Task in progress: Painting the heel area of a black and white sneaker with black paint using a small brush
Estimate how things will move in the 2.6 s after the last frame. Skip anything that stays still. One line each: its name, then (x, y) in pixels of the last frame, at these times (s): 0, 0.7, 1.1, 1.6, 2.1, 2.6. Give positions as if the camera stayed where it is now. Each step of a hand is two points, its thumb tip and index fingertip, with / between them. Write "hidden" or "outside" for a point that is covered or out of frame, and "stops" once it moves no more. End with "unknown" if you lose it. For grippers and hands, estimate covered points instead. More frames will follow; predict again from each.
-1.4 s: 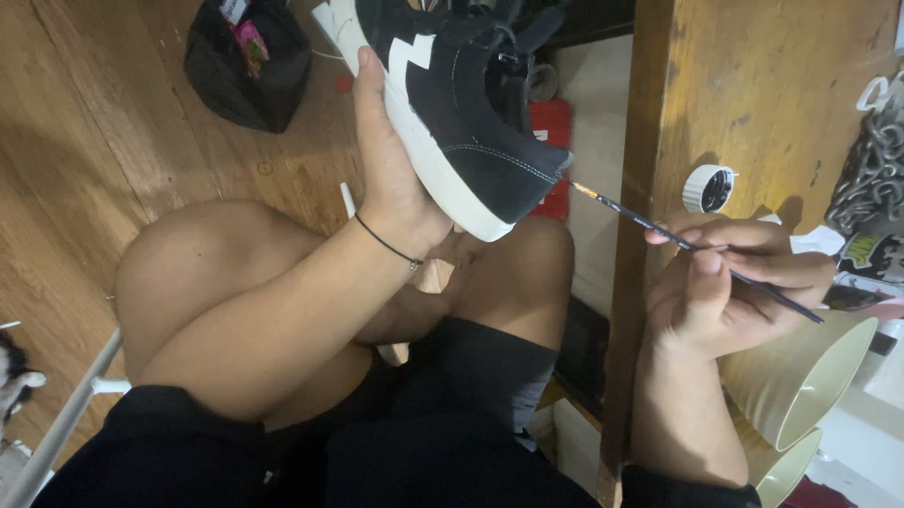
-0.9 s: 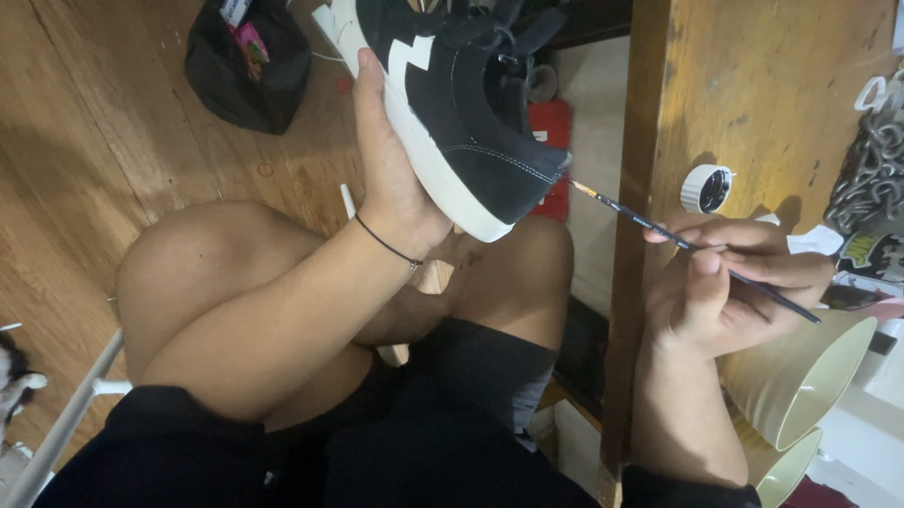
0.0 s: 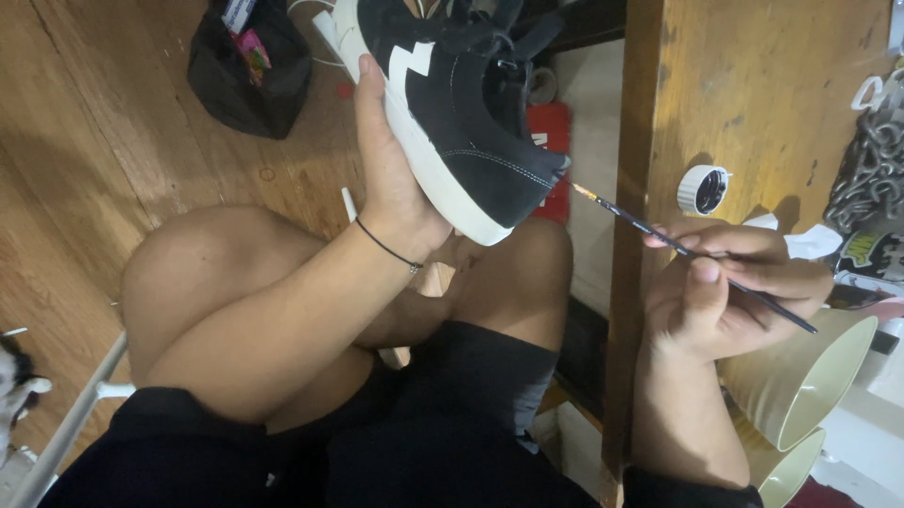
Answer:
black and white sneaker: (442, 103) (433, 95) (419, 86) (414, 82) stops
small thin paintbrush: (689, 253) (666, 271) (715, 247) (709, 234) (711, 239) (718, 249)
left hand: (368, 69)/(450, 58) (354, 49)/(445, 16) (326, 46)/(416, 1) stops
right hand: (704, 264)/(731, 269) (655, 271)/(677, 273) (731, 238)/(751, 255) (725, 219)/(750, 243) (732, 227)/(751, 247) (743, 240)/(757, 262)

